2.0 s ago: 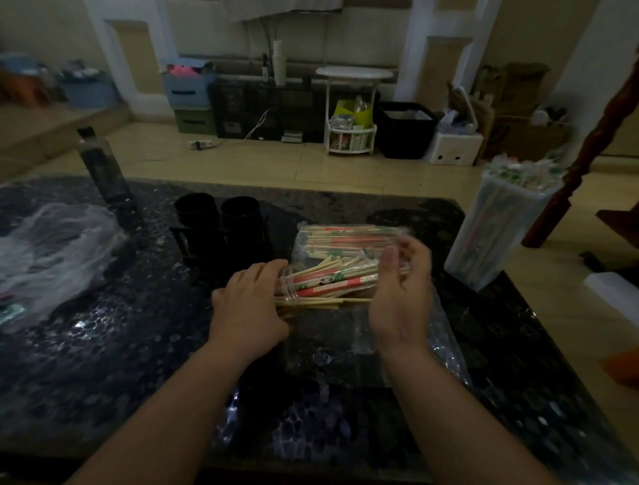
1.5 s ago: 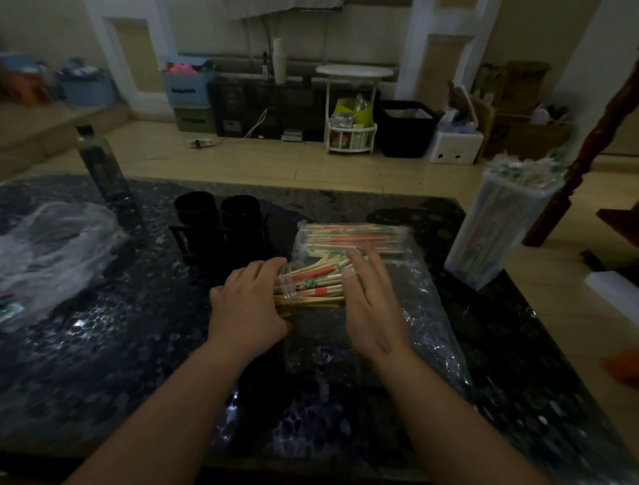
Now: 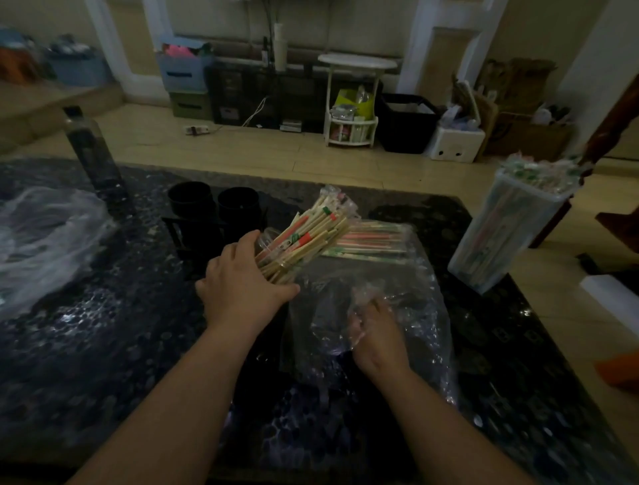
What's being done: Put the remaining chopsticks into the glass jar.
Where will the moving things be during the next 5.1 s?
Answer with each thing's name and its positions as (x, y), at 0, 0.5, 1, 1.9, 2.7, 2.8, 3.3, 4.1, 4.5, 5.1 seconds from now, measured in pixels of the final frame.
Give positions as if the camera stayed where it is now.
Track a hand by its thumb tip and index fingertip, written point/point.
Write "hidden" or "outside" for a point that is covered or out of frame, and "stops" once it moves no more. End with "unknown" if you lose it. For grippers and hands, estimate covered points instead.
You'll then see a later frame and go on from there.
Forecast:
clear glass jar: (262, 264) (256, 250) (256, 247) (261, 251) (256, 252) (258, 254) (262, 260) stops
flat clear plastic bag: (371, 303) (366, 283) (364, 282) (365, 285) (379, 305) (380, 307) (379, 314) (375, 301) (377, 304) (371, 308)
large pile of wrapped chopsticks: (364, 242) (364, 242) (350, 231) (350, 238) (345, 296) (345, 304) (348, 327) (355, 304) (355, 314) (350, 314)
left hand: (299, 283)/(253, 229) (292, 263)/(240, 220) (292, 261)/(241, 219) (297, 263)/(245, 219) (294, 269)/(243, 221) (296, 271)/(246, 222) (301, 277)/(251, 224) (298, 275)/(247, 223) stops
right hand: (352, 310)/(350, 310) (328, 271)/(342, 266) (322, 230)/(342, 216) (317, 237)/(340, 235) (320, 319)/(338, 288) (322, 340)/(336, 293) (325, 336)/(333, 296) (343, 319)/(348, 282) (352, 325)/(338, 289) (351, 334)/(347, 324)

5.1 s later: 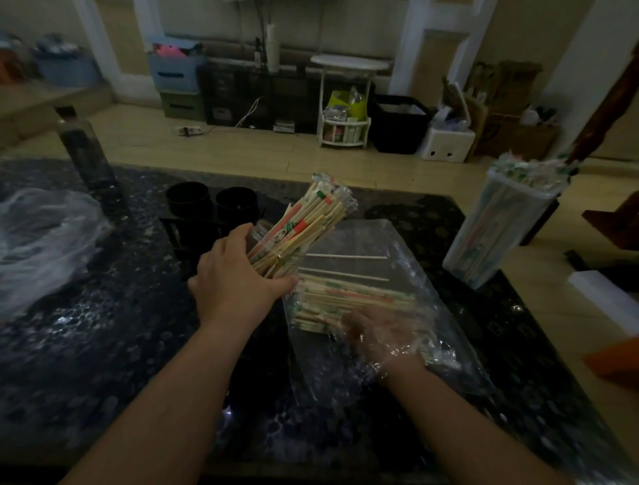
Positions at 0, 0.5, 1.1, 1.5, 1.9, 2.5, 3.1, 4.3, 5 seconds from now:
clear glass jar: (260, 259) (264, 261) (250, 273) (250, 282) (252, 293) (251, 296) (250, 293) (269, 294) (262, 287)
flat clear plastic bag: (369, 305) (372, 309) (372, 312) (374, 314) (376, 317) (374, 326) stops
large pile of wrapped chopsticks: (354, 307) (382, 337) stops
small bunch of wrapped chopsticks: hidden hidden (369, 339) (371, 345) (389, 353) (396, 318) (413, 260) (323, 282) hidden
left hand: (299, 275)/(246, 223) (302, 278)/(251, 226) (291, 292)/(238, 234) (291, 301)/(240, 243) (293, 317)/(243, 255) (289, 324)/(244, 249) (274, 330)/(256, 256) (299, 319)/(280, 251) (294, 316)/(264, 246)
right hand: (350, 330)/(346, 321) (338, 332)/(338, 329) (337, 336)/(339, 337) (330, 362)/(342, 346) (355, 342)/(348, 333) (337, 316)/(359, 322) (402, 231)/(383, 247) (368, 256)/(374, 235) (369, 318)/(367, 325)

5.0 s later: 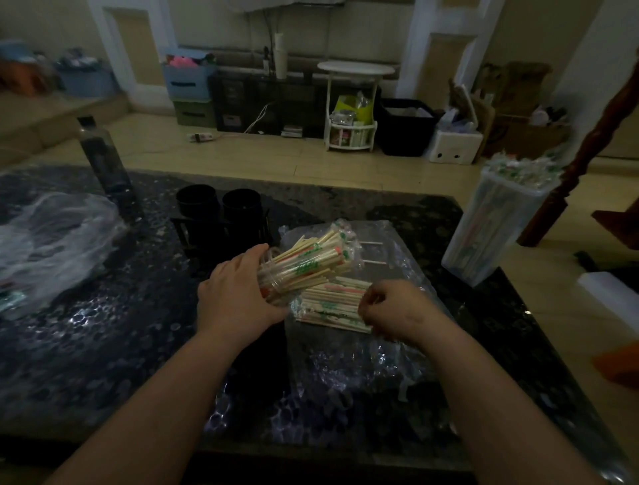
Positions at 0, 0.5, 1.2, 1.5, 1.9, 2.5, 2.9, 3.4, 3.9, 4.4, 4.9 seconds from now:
clear glass jar: (263, 280) (258, 282) (265, 283) (264, 282) (262, 281) (260, 280) (260, 279) (261, 281) (260, 288) (268, 295) (271, 296)
small bunch of wrapped chopsticks: hidden hidden hidden (359, 325) (359, 333) (373, 336) (391, 348) (378, 286) (402, 257) (339, 282) (322, 282)
left hand: (292, 307)/(264, 242) (290, 309)/(261, 243) (297, 310)/(268, 245) (298, 309)/(269, 244) (294, 308)/(265, 245) (293, 306)/(263, 243) (291, 309)/(261, 243) (294, 312)/(263, 247) (280, 324)/(267, 260) (288, 325)/(283, 260) (287, 327)/(287, 263)
right hand: (363, 310)/(360, 316) (399, 385)/(400, 387) (347, 335)/(350, 325) (342, 340)/(340, 319) (335, 340)/(338, 331) (346, 329)/(347, 312) (343, 362)/(362, 353) (339, 274)/(355, 283) (376, 229)/(365, 232) (313, 276)/(319, 279) (348, 263)/(365, 256)

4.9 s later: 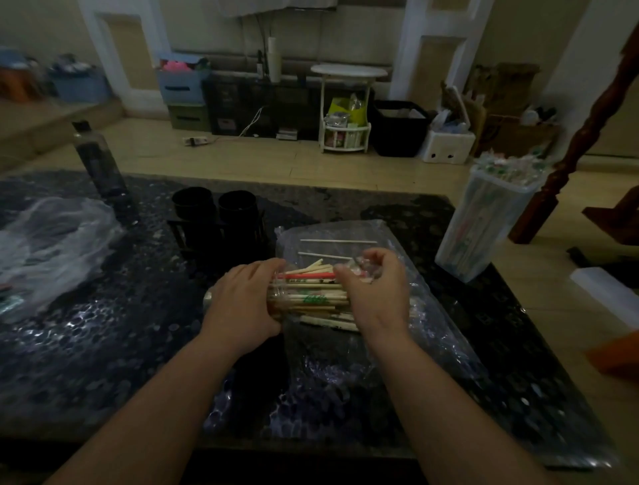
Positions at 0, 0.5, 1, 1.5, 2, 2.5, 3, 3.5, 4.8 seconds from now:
clear glass jar: (268, 294) (262, 287) (255, 283) stops
flat clear plastic bag: (359, 315) (359, 315) (359, 315) (364, 304) (363, 302) (364, 301) (364, 299) (366, 301) (358, 312)
small bunch of wrapped chopsticks: (318, 279) (304, 272) hidden hidden hidden hidden hidden hidden hidden
small bunch of wrapped chopsticks: hidden hidden hidden hidden (352, 322) (354, 323) (353, 331) (360, 342) (378, 272)
left hand: (284, 324)/(282, 261) (281, 317)/(273, 255) (281, 313)/(260, 251) (283, 313)/(260, 251) (283, 314)/(258, 252) (285, 313)/(261, 251) stops
right hand: (342, 260)/(359, 253) (349, 249)/(337, 236) (373, 338)/(376, 338) (351, 323)/(369, 340) (345, 327)/(346, 325) (345, 327)/(348, 319) (347, 332)/(343, 331) (347, 334)/(343, 330) (335, 257)/(356, 267)

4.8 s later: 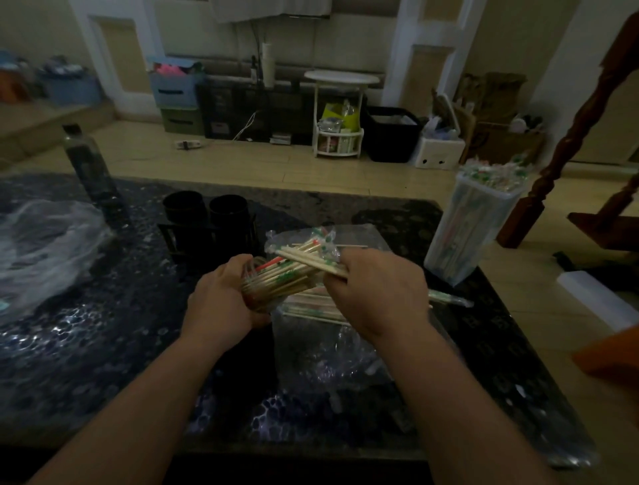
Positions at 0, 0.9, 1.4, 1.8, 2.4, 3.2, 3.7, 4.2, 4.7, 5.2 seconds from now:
small bunch of wrapped chopsticks: (364, 275) (355, 262) (333, 271) (304, 277) hidden hidden hidden hidden hidden hidden
small bunch of wrapped chopsticks: hidden hidden hidden hidden hidden hidden (346, 320) (347, 324) (348, 329) (349, 333)
left hand: (274, 320)/(253, 258) (272, 322)/(259, 256) (273, 324)/(264, 256) (275, 324)/(266, 257) (273, 318)/(258, 254) (273, 313)/(247, 249) stops
right hand: (322, 260)/(343, 271) (338, 237)/(325, 259) (352, 246)/(355, 242) (346, 245)/(355, 238) (351, 256)/(344, 263) (340, 353)/(358, 355) (333, 332)/(329, 322) (336, 330)/(334, 325) (339, 333)/(333, 329) (337, 331)/(334, 330)

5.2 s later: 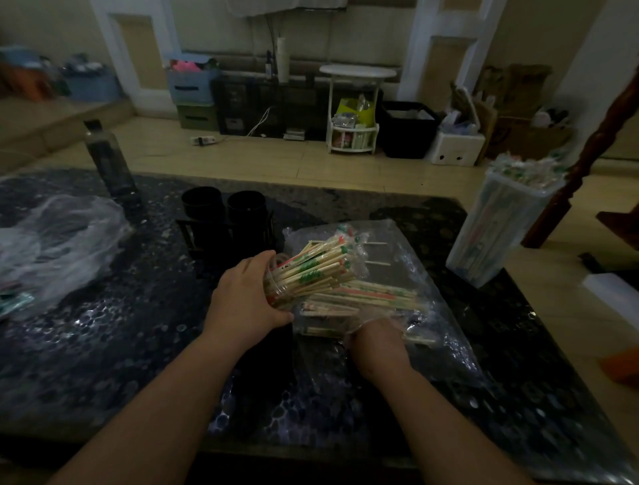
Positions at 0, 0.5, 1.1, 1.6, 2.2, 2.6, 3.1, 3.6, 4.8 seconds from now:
clear glass jar: (268, 284) (268, 286) (269, 285) (268, 285) (266, 288) (268, 291) (271, 294) (278, 297) (282, 293)
small bunch of wrapped chopsticks: (369, 335) (379, 345) (393, 351) (405, 328) (399, 281) (381, 271) (395, 253) (364, 267) (321, 282)
left hand: (296, 316)/(270, 248) (296, 317)/(271, 251) (297, 316)/(271, 254) (297, 317)/(270, 255) (297, 320)/(271, 251) (289, 329)/(278, 263) (291, 328)/(281, 260) (293, 333)/(292, 263) (300, 325)/(291, 260)
right hand: (357, 332)/(353, 331) (367, 344)/(364, 339) (354, 354)/(356, 338) (357, 332)/(366, 329) (341, 277)/(361, 275) (365, 246)/(370, 243) (369, 232)/(369, 239) (350, 253)/(351, 261) (353, 257)/(357, 239)

